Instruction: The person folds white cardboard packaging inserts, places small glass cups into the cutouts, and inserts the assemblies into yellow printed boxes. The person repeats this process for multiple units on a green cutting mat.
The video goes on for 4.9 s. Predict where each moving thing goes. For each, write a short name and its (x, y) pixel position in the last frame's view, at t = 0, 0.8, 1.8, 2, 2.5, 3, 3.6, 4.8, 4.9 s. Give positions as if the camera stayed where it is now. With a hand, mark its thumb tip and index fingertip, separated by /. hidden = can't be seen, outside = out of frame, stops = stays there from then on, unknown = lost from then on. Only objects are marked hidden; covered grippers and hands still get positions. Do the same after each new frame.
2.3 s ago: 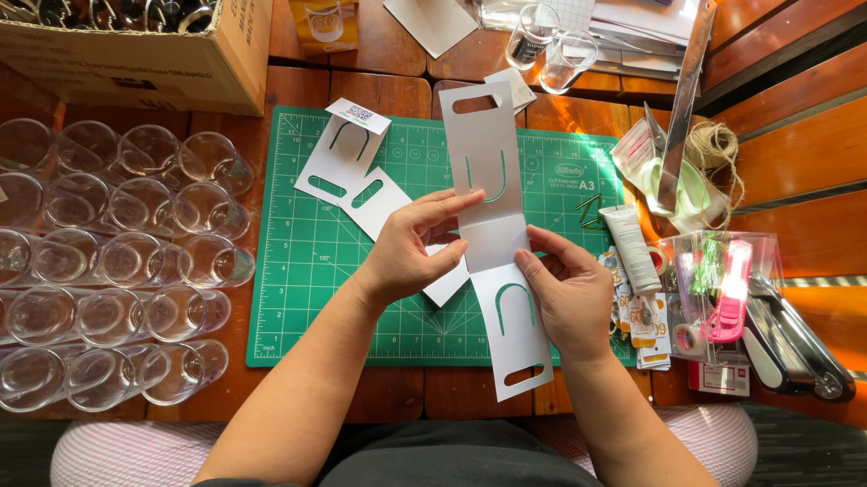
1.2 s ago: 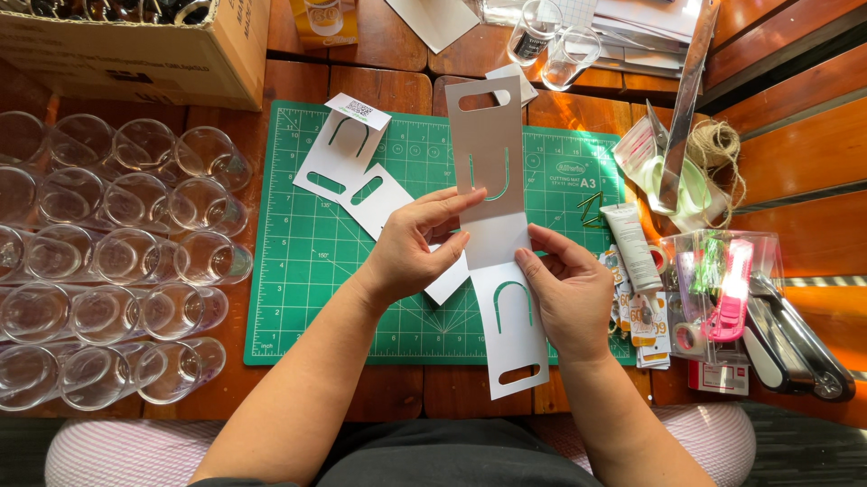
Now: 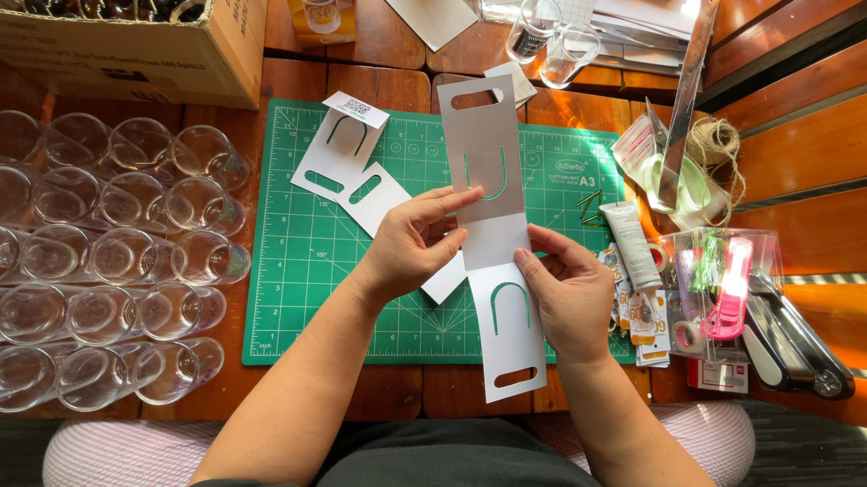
long yellow and white folding card sleeve: (493, 239) (498, 251) (513, 249) (513, 242) (538, 228) (536, 231) (545, 230) (536, 226) (537, 226)
left hand: (460, 237)/(475, 189) (464, 246)/(484, 203) (495, 231)/(496, 224) (497, 222)/(496, 215) (524, 201)/(507, 156) (529, 222)/(509, 152) (562, 235)/(552, 222) (542, 235)/(529, 235) (543, 234)/(540, 219)
right hand: (512, 252)/(529, 228) (528, 235)/(534, 235) (541, 231)/(539, 227) (527, 243)/(532, 232) (577, 213)/(582, 216) (576, 225)/(593, 190) (559, 236)/(606, 181) (559, 235)/(617, 155) (556, 234)/(607, 158)

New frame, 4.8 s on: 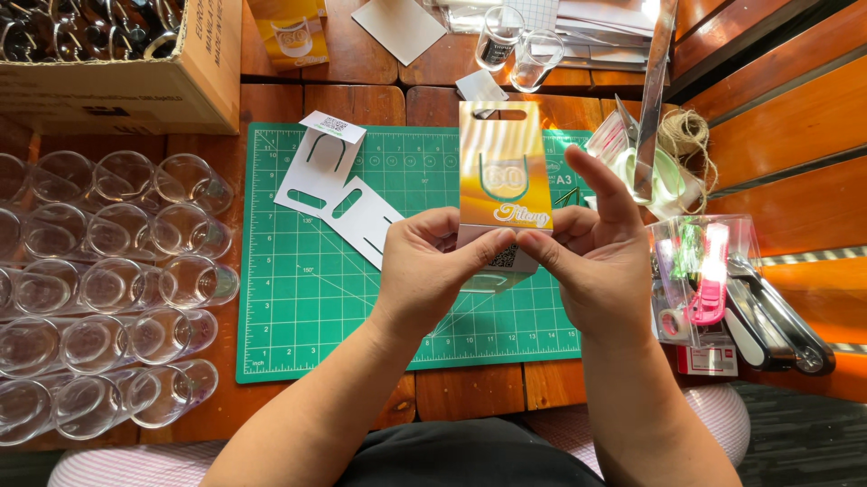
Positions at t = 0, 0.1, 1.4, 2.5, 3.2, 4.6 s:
long yellow and white folding card sleeve: (503, 230) (504, 230) (521, 223) (445, 185) stops
left hand: (508, 238)/(497, 239) (509, 237)/(507, 223) (528, 252)/(476, 219) (481, 199)/(479, 180) (483, 213)/(482, 177) (480, 212)/(475, 169)
right hand: (525, 237)/(574, 156) (522, 236)/(565, 160) (542, 251)/(560, 215) (493, 203)/(515, 195) (495, 205)/(522, 199) (498, 226)/(526, 205)

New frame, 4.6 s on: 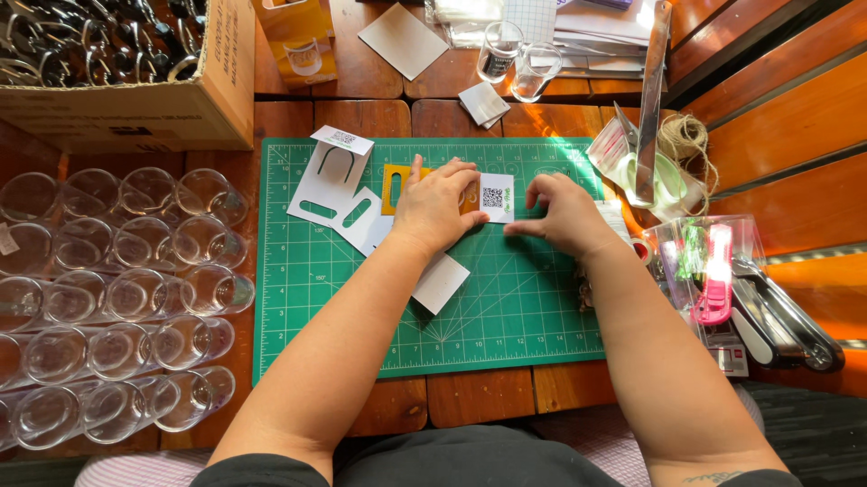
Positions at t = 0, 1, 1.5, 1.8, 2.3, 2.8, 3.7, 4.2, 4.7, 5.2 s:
white die-cut card with QR tab: (331, 174) (331, 174) (331, 174) (331, 174) (331, 174) (331, 174) (331, 174) (331, 174) (396, 87) (598, 261)
white die-cut card with plain tab: (383, 235) (383, 235) (383, 235) (383, 235) (383, 235) (383, 235) (383, 235) (383, 235) (398, 252) (402, 251)
left hand: (486, 216)/(480, 175) (473, 207)/(471, 163) (473, 205)/(473, 165) (473, 205)/(472, 166) (473, 205)/(475, 177) (472, 206)/(476, 179) (380, 238)/(376, 222) (388, 248)/(347, 220) (394, 270)/(346, 222) (389, 254)/(325, 205)
right hand: (504, 229)/(530, 208) (478, 171)/(516, 174) (479, 213)/(511, 192) (485, 205)/(522, 172) (494, 188)/(524, 175) (499, 172)/(524, 173) (499, 254)/(498, 250) (373, 179)/(374, 135) (474, 79)/(467, 73) (631, 206)/(616, 191)

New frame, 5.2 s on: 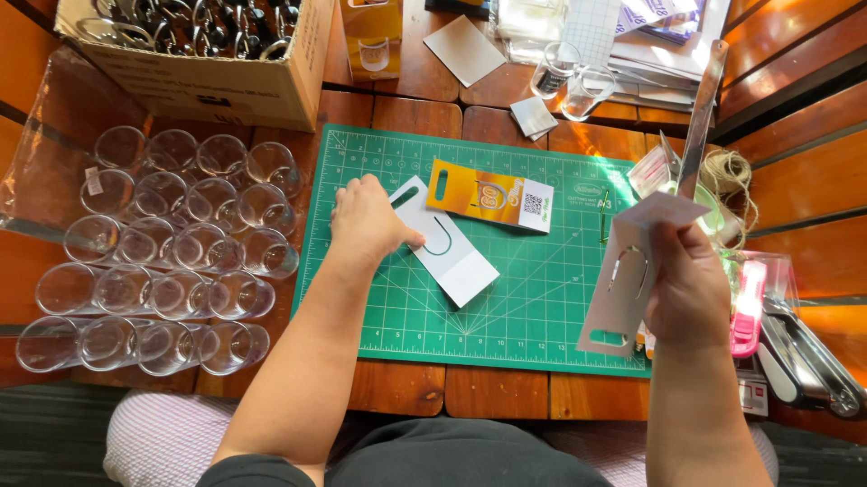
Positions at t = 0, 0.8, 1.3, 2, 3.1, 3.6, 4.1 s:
white die-cut card with QR tab: (630, 273) (582, 287) (597, 237) (576, 327) (520, 315) stops
white die-cut card with plain tab: (440, 241) (437, 190) (499, 179) (485, 179) (487, 195) stops
left hand: (427, 243)/(373, 190) (418, 190)/(412, 144) (481, 201)/(452, 176) (459, 220)/(476, 184) (464, 223)/(480, 199) stops
right hand: (670, 223)/(656, 208) (584, 212)/(549, 202) (581, 158)/(560, 159) (595, 273)/(606, 237) (522, 263)/(536, 252) (521, 262)/(533, 250) (516, 263)/(529, 251)

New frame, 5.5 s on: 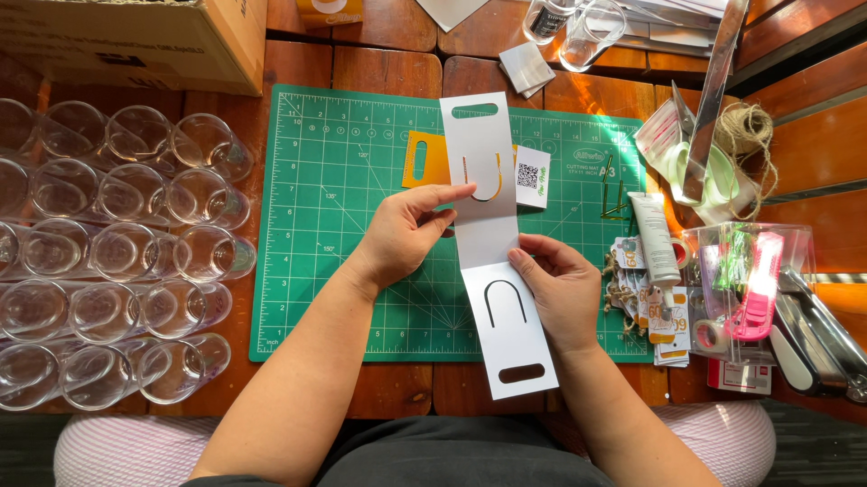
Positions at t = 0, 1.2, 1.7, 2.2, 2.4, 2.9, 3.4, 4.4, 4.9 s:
white die-cut card with QR tab: (504, 304) (504, 303) (502, 303) (505, 304) (505, 305) (494, 312) (489, 313) stops
left hand: (455, 215)/(474, 185) (454, 227)/(476, 184) (452, 227)/(475, 185) (463, 229)/(472, 185) (462, 229)/(472, 185) (463, 233)/(474, 188) (461, 234)/(475, 188) (460, 238)/(477, 195) (470, 247)/(478, 197)
right hand: (506, 251)/(520, 237) (504, 251)/(519, 237) (504, 250)/(519, 237) (506, 250)/(519, 238) (504, 251)/(520, 239) (513, 233)/(519, 229) (506, 238)/(513, 239) (507, 240)/(512, 241) (513, 238)/(516, 239)

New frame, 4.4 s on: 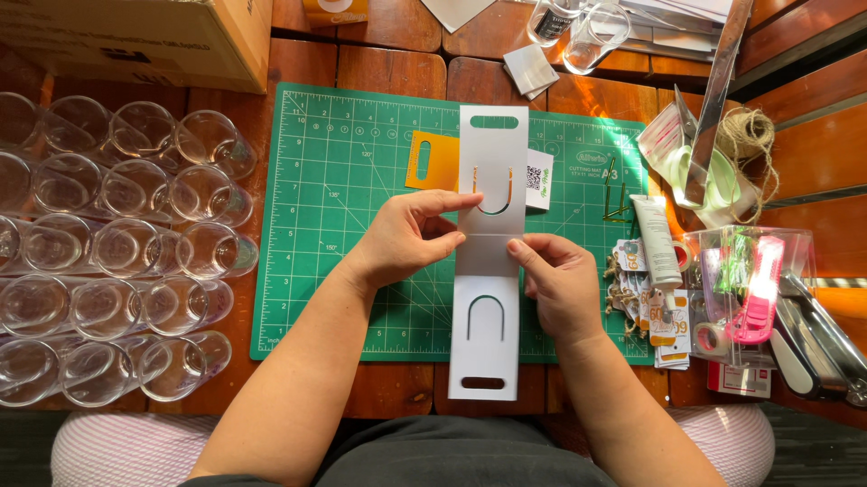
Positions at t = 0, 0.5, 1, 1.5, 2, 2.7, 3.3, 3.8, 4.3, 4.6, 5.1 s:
white die-cut card with QR tab: (485, 317) (487, 320) (481, 315) (481, 316) (481, 317) (478, 314) (478, 316) (475, 315) (528, 228) (495, 280) (489, 269)
white die-cut card with plain tab: (492, 185) (492, 189) (496, 187) (497, 188) (498, 190) (493, 187) (494, 188) (497, 189) (619, 193) (510, 173) (513, 187)
left hand: (463, 239)/(481, 196) (473, 248)/(481, 197) (473, 250)/(482, 194) (475, 248)/(482, 193) (474, 249)/(481, 194) (470, 238)/(477, 193) (469, 238)/(478, 193) (465, 246)/(476, 189) (455, 177)/(485, 172) (475, 215)/(457, 140) (505, 235)/(488, 148)
right hand: (510, 241)/(514, 242) (516, 239)/(518, 240) (505, 242)/(512, 244) (507, 241)/(513, 247) (507, 241)/(512, 245) (509, 243)/(513, 240) (510, 242)/(512, 243) (514, 236)/(514, 242) (601, 219)/(609, 220) (558, 263)/(555, 241) (553, 226)/(563, 201)

